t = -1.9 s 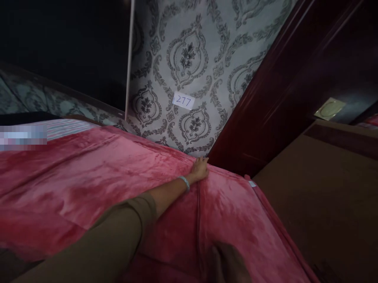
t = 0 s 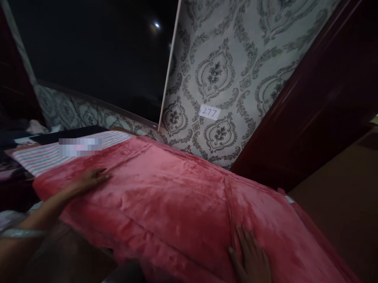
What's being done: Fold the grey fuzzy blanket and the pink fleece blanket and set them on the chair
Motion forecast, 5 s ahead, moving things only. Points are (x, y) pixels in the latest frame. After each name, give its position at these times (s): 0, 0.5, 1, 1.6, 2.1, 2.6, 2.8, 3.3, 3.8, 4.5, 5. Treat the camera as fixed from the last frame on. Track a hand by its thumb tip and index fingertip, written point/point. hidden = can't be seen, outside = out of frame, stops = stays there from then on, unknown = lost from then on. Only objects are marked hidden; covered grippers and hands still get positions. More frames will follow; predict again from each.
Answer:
pink fleece blanket: (192, 206) (201, 210) (219, 214) (224, 218) (218, 218) (217, 216) (215, 217) (217, 220) (219, 223) (219, 218) (223, 221)
left hand: (111, 175)/(106, 171) (135, 161)/(132, 164) (208, 227)/(213, 213) (195, 204)/(201, 198) (190, 172)/(199, 166) (198, 160)/(199, 161) (198, 157)/(200, 158) (184, 163)/(190, 165) (181, 167)/(189, 167) (217, 153)/(218, 152) (227, 170)/(224, 166)
right hand: (234, 248)/(237, 227) (233, 246)/(236, 227) (232, 243)/(236, 222) (209, 240)/(212, 219) (198, 248)/(198, 228) (207, 254)/(200, 248) (202, 268)/(197, 258) (204, 255)/(199, 253) (208, 256)/(203, 261) (214, 267)/(212, 278) unknown

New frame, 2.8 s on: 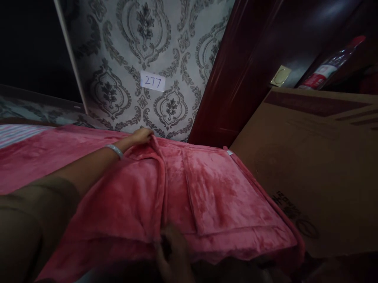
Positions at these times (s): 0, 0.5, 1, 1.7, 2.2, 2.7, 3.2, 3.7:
pink fleece blanket: (171, 193) (173, 194) (175, 196) (174, 192) (183, 190) (186, 190) (182, 190) (180, 194)
left hand: (148, 139)/(152, 140) (132, 150)/(141, 151) (129, 156)/(140, 153) (167, 131)/(170, 130) (182, 146)/(179, 143) (166, 146)/(169, 139) (112, 197)/(115, 181) (107, 226)/(115, 195)
right hand: (160, 243)/(154, 238) (160, 231)/(158, 231) (163, 231)/(161, 236) (170, 237)/(169, 246) unknown

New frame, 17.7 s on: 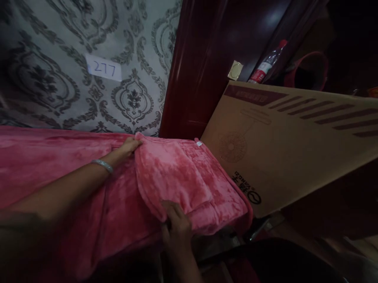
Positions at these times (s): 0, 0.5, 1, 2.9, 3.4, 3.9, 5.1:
pink fleece blanket: (136, 185) (129, 189) (128, 185) (127, 178) (121, 182) (115, 188) (126, 192)
right hand: (169, 223)/(158, 203) (157, 234)/(145, 213) (148, 236)/(139, 212) unknown

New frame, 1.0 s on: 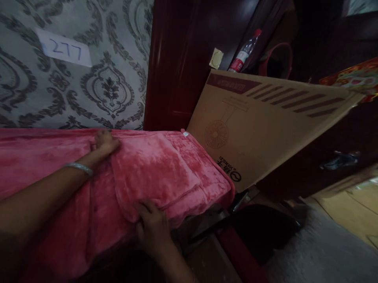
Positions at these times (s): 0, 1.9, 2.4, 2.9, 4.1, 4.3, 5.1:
pink fleece blanket: (115, 181) (113, 174) (107, 179) (101, 186) (113, 189) (112, 194) (103, 198)
left hand: (122, 139)/(119, 135) (130, 214)/(153, 208) (133, 220)/(153, 214) (135, 228)/(152, 216) (140, 157)/(137, 146) (134, 156)/(129, 144) unknown

